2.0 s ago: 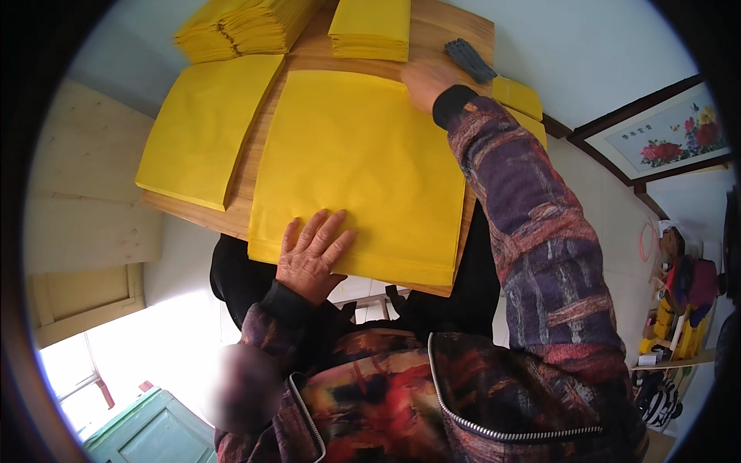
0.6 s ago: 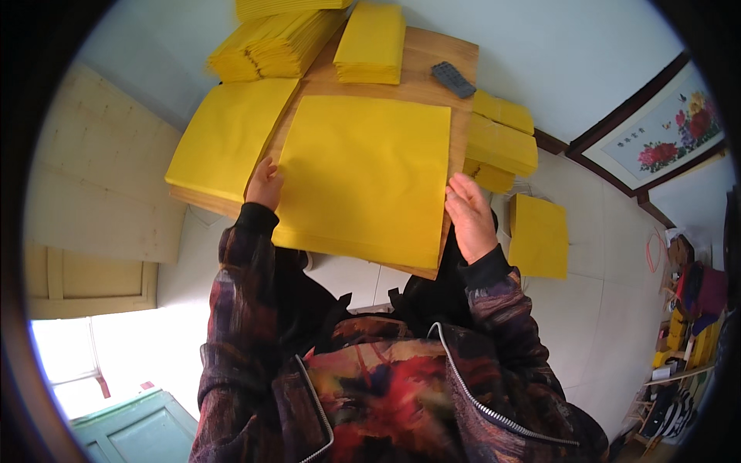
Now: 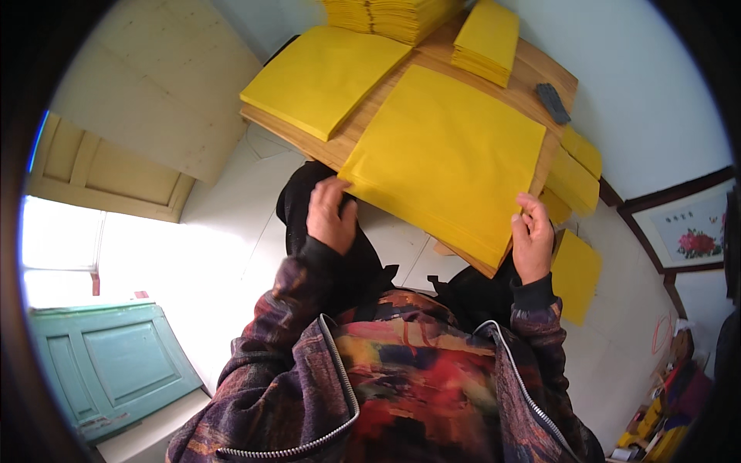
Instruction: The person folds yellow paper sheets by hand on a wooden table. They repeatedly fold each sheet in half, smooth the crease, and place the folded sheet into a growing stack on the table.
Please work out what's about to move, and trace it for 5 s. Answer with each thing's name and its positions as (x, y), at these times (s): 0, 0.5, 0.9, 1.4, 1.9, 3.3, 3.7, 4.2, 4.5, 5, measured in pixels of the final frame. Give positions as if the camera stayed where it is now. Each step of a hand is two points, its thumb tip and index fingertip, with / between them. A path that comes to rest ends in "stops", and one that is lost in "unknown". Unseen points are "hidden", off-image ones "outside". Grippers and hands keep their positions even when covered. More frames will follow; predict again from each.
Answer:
yellow paper sheet: (446, 162) (450, 158) (452, 159) (449, 158) (446, 161) (453, 159) (451, 157) (448, 159) (454, 155) (459, 147)
left hand: (351, 207)/(351, 184) (372, 208)/(364, 178) (353, 180)/(344, 152) (401, 242)/(417, 221) (399, 238)/(418, 219) (356, 217)/(379, 169) (352, 201)/(371, 168) (347, 185)/(358, 171) (347, 176)/(350, 167) (370, 134)/(373, 128)
right hand: (515, 217)/(519, 204) (513, 221)/(510, 212) (516, 237)/(521, 218) (501, 238)/(493, 234) (513, 230)/(507, 223) (487, 245)/(502, 221) (476, 264)/(497, 225) (469, 275)/(490, 234) (478, 273)/(496, 233) (510, 220)/(510, 214)

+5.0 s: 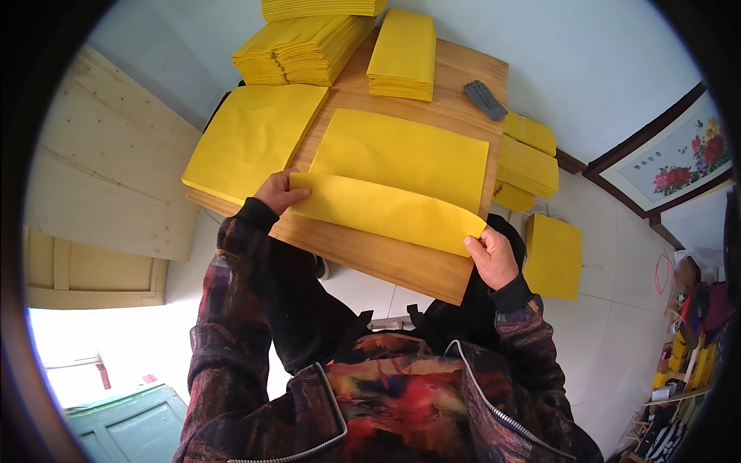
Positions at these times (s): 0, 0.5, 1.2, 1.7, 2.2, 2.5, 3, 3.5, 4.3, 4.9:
left hand: (308, 192)/(310, 184) (312, 181)/(308, 178) (312, 175)/(304, 174) (311, 172)/(303, 172) (313, 167)/(303, 169) (318, 168)/(309, 169) (317, 170)/(307, 168) (310, 170)/(305, 168) (341, 195)/(333, 167) (339, 196)/(332, 167)
right hand: (466, 239)/(465, 232) (472, 226)/(472, 225) (475, 211)/(481, 221) (473, 210)/(478, 220) (470, 208)/(478, 218) (473, 207)/(486, 213) (473, 205)/(477, 205) (443, 216)/(470, 205) (447, 213)/(471, 202) (386, 218)/(406, 178)

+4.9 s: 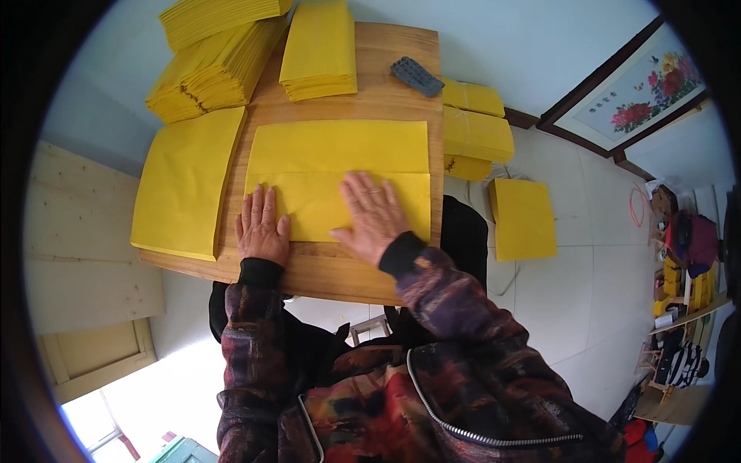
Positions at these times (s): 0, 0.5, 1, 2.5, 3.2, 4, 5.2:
yellow paper sheet: (338, 179) (331, 177) (340, 178) (344, 187) (333, 219) stops
left hand: (283, 218)/(269, 190) (339, 205)/(332, 177) (292, 203)/(270, 177) (275, 210)/(255, 191) (283, 273)/(270, 256) (311, 249)/(300, 220) (311, 207)/(295, 179)
right hand: (335, 231)/(346, 182) (382, 216)/(393, 171) (351, 232)/(356, 187) (388, 232)/(397, 188) (387, 226)/(384, 198) (434, 243)/(432, 212) (336, 206)/(337, 165)

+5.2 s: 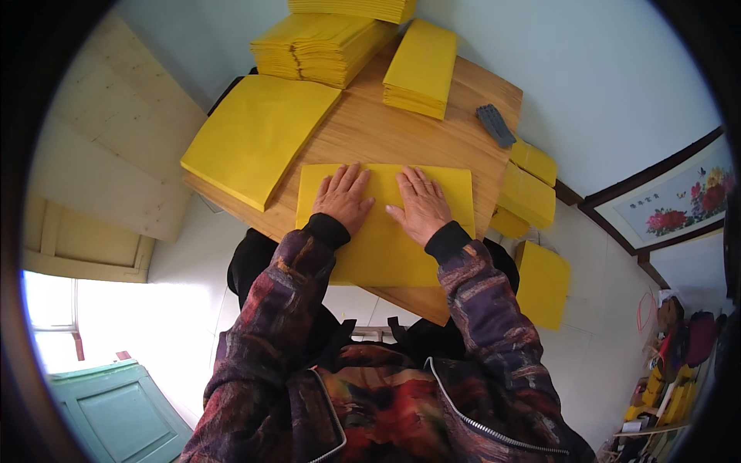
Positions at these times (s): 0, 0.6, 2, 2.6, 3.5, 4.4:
yellow paper sheet: (386, 223) (387, 225) (382, 246) (385, 237) (386, 222) (384, 219)
left hand: (368, 202)/(362, 172) (329, 229)/(311, 190) (295, 254)/(309, 237) (296, 259)/(305, 245) (296, 227)/(289, 232) (297, 222)/(289, 229)
right hand: (390, 209)/(404, 174) (458, 214)/(480, 182) (474, 288)/(458, 272) (475, 275)/(465, 266) (469, 241)/(476, 249) (470, 233)/(475, 244)

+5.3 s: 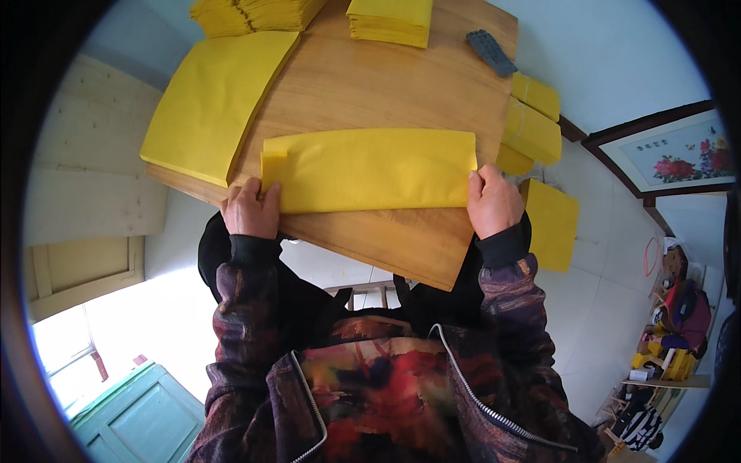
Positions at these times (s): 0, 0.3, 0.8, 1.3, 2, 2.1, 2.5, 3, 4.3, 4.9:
left hand: (275, 186)/(262, 193) (276, 188)/(263, 191) (281, 186)/(269, 183) (282, 180)/(264, 169) (276, 184)/(264, 165) (276, 184)/(265, 164) (279, 179)/(266, 161) (283, 173)/(259, 150) unknown
right hand: (473, 174)/(481, 183) (470, 174)/(479, 182) (470, 169)/(475, 163) (450, 165)/(467, 153) (466, 172)/(477, 176) (467, 172)/(477, 176) (471, 170)/(479, 168) (474, 170)/(482, 174) (362, 225)/(385, 167) (434, 205)/(474, 161)

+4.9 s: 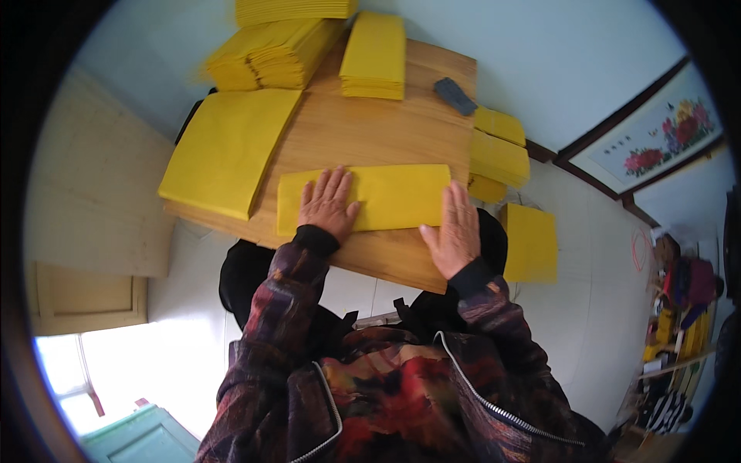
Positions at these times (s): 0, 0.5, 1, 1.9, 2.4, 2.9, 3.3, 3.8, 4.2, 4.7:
yellow paper sheet: (368, 198) (365, 199) (365, 196) (365, 198) (362, 197) (365, 196) (384, 227) (386, 233) (392, 237) (395, 223)
left hand: (355, 205)/(346, 175) (373, 204)/(367, 175) (324, 197)/(299, 172) (314, 196)/(286, 174) (340, 207)/(324, 177) (313, 206)/(291, 182) (292, 264)/(299, 266) (341, 278)/(341, 264) (330, 265)/(342, 267) (357, 263)/(368, 270)
right hand: (422, 228)/(449, 186) (378, 208)/(382, 173) unknown

